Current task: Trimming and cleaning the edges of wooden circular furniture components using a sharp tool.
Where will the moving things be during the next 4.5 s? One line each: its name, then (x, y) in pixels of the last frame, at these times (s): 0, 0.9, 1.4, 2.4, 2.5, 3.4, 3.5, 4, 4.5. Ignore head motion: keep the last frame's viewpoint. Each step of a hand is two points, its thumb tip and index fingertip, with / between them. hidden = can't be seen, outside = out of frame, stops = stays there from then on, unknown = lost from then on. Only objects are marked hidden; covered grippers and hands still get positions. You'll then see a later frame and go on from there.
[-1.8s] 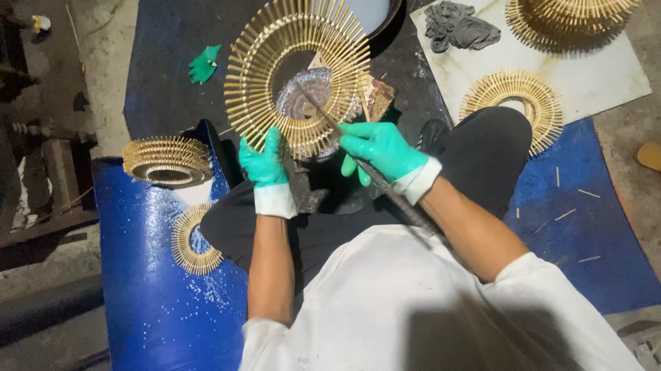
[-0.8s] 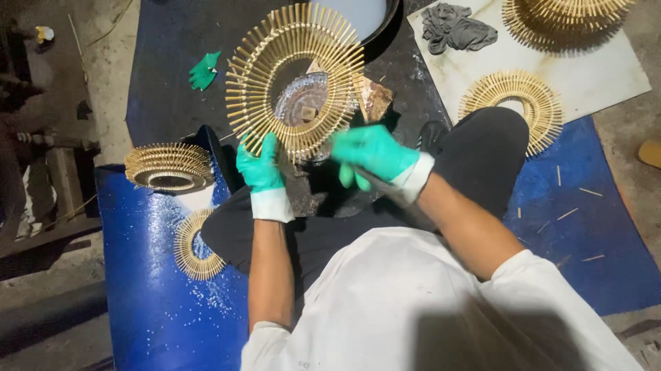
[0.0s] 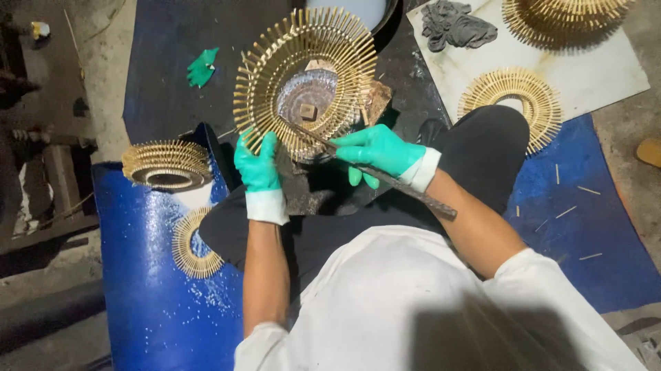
spoked rattan ring: (305, 82) (304, 78) (302, 91) (301, 86) (300, 88) (302, 88) (304, 89) (308, 98) (291, 90)
long dark metal knife: (367, 168) (372, 171) (368, 157) (372, 178) (375, 177) (377, 175) (378, 178) (367, 170) (368, 168)
left hand: (272, 132)/(257, 121) (273, 130)/(258, 120) (279, 136)/(265, 126) (277, 135)/(261, 128) (275, 135)/(257, 130) (280, 136)/(264, 128) (280, 136)/(265, 128) (288, 139)/(273, 127) (276, 139)/(259, 134)
right hand: (342, 150)/(331, 145) (343, 144)/(334, 133) (346, 134)/(335, 130) (343, 143)/(334, 140) (344, 152)/(332, 146) (348, 151)/(337, 147) (348, 148)/(338, 143) (343, 144)/(331, 144) (346, 140)/(335, 134)

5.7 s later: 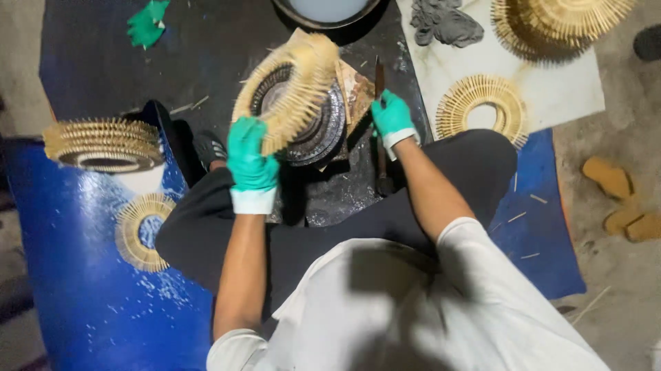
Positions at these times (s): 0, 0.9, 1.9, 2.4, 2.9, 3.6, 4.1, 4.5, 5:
spoked rattan ring: (286, 93) (304, 118) (303, 121) (301, 122) (308, 127) (312, 128) (313, 127) (308, 121) (309, 120)
long dark metal knife: (379, 122) (353, 76) stops
round metal mold with square nut: (299, 113) (299, 113) (299, 113) (299, 113) (300, 125) (305, 126) (306, 125) (303, 120) (303, 117)
left hand: (264, 142)/(261, 126) (284, 150)/(263, 139) (328, 137)/(306, 98) (297, 124)/(279, 99) (297, 128)/(287, 118) (300, 149)/(280, 121) (302, 155)/(282, 125) (279, 144)/(274, 128) (290, 125)/(282, 102)
right hand: (373, 102)/(377, 97) (339, 101)/(347, 97) (337, 105)/(352, 100) (340, 89)/(360, 75) (302, 100)/(317, 100) (324, 98)/(349, 103) (313, 82)/(332, 88) (363, 65)/(365, 88) (346, 88)/(360, 100)

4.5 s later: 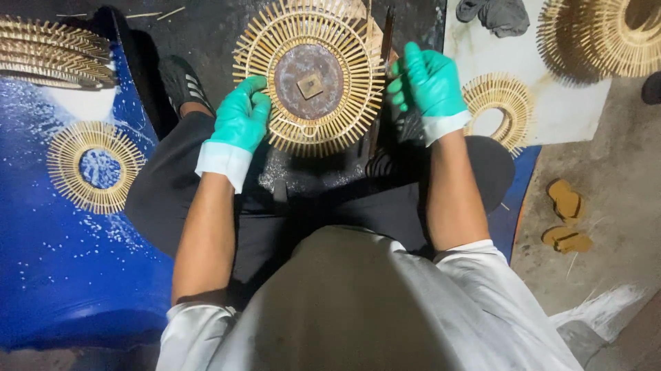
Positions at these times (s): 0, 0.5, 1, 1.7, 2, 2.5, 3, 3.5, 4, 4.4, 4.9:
spoked rattan ring: (308, 79) (315, 83) (307, 71) (300, 69) (297, 67) (297, 72) (299, 71) (297, 66) stops
long dark metal knife: (386, 62) (386, 62) (374, 78) (472, 155) (408, 168) (407, 162) (395, 167) (385, 163) (385, 163) (385, 153) (368, 146)
round metal mold with square nut: (309, 82) (318, 86) (313, 73) (309, 66) (306, 63) (307, 68) (309, 70) (306, 65) stops
left hand: (266, 100)/(262, 77) (288, 81)/(283, 47) (323, 107)/(294, 54) (319, 96)/(299, 44) (317, 97)/(297, 47) (318, 102)/(299, 50) (315, 100)/(301, 49) (311, 101)/(300, 54) (303, 103)/(301, 55) (307, 104)/(282, 43) (309, 104)/(283, 46)
right hand: (412, 45)/(400, 70) (373, 58)/(382, 76) (371, 82)/(382, 87) (487, 138)/(481, 102) (412, 150)/(400, 131) (405, 153)/(400, 129) (394, 153)/(384, 136) (391, 152)/(380, 138) (391, 145)/(377, 138) (385, 147)/(375, 132) (374, 135)/(362, 119)

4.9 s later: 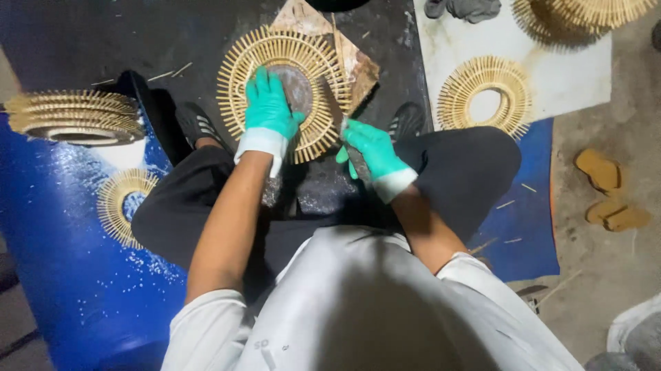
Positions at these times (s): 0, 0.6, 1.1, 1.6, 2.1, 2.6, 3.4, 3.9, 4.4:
long dark metal knife: (349, 142) (373, 153) (370, 142) (366, 142) (367, 150) (367, 148) (354, 137) (369, 149) (368, 131)
left hand: (302, 123)/(271, 80) (294, 126)/(285, 80) (303, 118)/(268, 77) (299, 120)/(275, 75) (294, 124)/(282, 75) (296, 120)/(289, 77) (295, 118)/(274, 70) stops
right hand: (353, 132)/(343, 122) (371, 138)/(360, 136) (371, 134)/(364, 126) (375, 130)/(366, 121) (365, 134)/(358, 136) (363, 138)/(356, 128) (349, 126)/(343, 117) (365, 136)/(357, 128) (366, 119)/(359, 106)

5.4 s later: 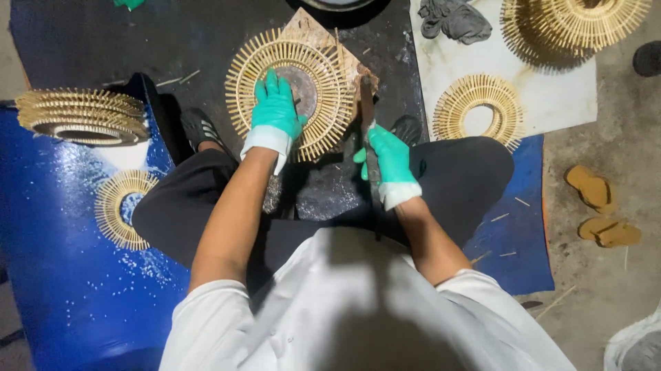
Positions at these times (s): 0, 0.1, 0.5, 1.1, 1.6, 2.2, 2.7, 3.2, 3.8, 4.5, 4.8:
long dark metal knife: (371, 149) (371, 154) (372, 146) (359, 140) (375, 151) (358, 150) (351, 144) (372, 154) (369, 153) (367, 143) (356, 142)
left hand: (303, 121)/(280, 78) (301, 122)/(281, 78) (295, 124)/(287, 81) (305, 125)/(294, 83) (303, 129)/(296, 85) (306, 129)/(283, 83) (303, 126)/(298, 86) (297, 129)/(302, 91) (306, 127)/(283, 84) stops
right hand: (367, 135)/(359, 130) (367, 135)/(359, 134) (372, 131)/(363, 125) (353, 125)/(346, 118) (371, 137)/(364, 133) (354, 136)/(346, 130) (354, 129)/(347, 122) (373, 136)/(363, 136) (369, 138)/(361, 134) (365, 134)/(358, 124) (353, 128)/(344, 128)

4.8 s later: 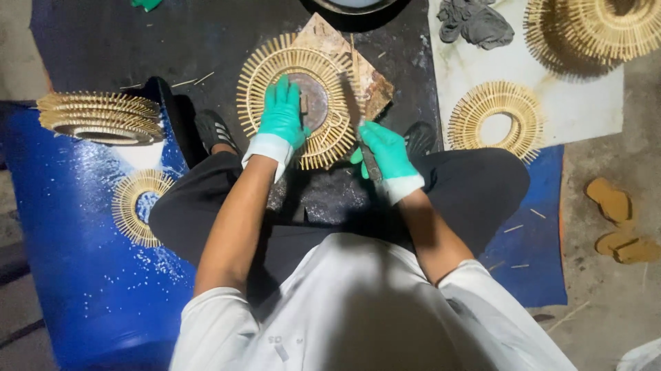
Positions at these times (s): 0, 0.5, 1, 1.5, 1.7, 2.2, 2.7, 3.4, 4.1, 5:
long dark metal knife: (362, 142) (410, 109) (376, 104) hidden hidden hidden hidden hidden hidden hidden
round metal mold with square nut: (304, 101) (301, 99) (306, 107) (292, 112) (294, 114) (300, 112) (293, 111) (295, 111) (297, 112) (299, 116)
left hand: (307, 131)/(292, 84) (273, 115)/(262, 90) (271, 115)/(264, 100) (273, 98)/(264, 100) (275, 96)/(266, 99) (270, 103)/(263, 103) (281, 101)/(262, 89) (275, 90)/(265, 98) (276, 125)/(261, 101) (281, 106)/(275, 79)
right hand: (359, 128)/(350, 126) (405, 97)/(405, 84) (371, 73)/(369, 64) (272, 87)/(289, 81) (271, 86)/(288, 81) (293, 43)/(303, 38) (289, 75)/(313, 81) (286, 77)/(315, 83) (300, 53)/(330, 62) (289, 85)/(313, 86)

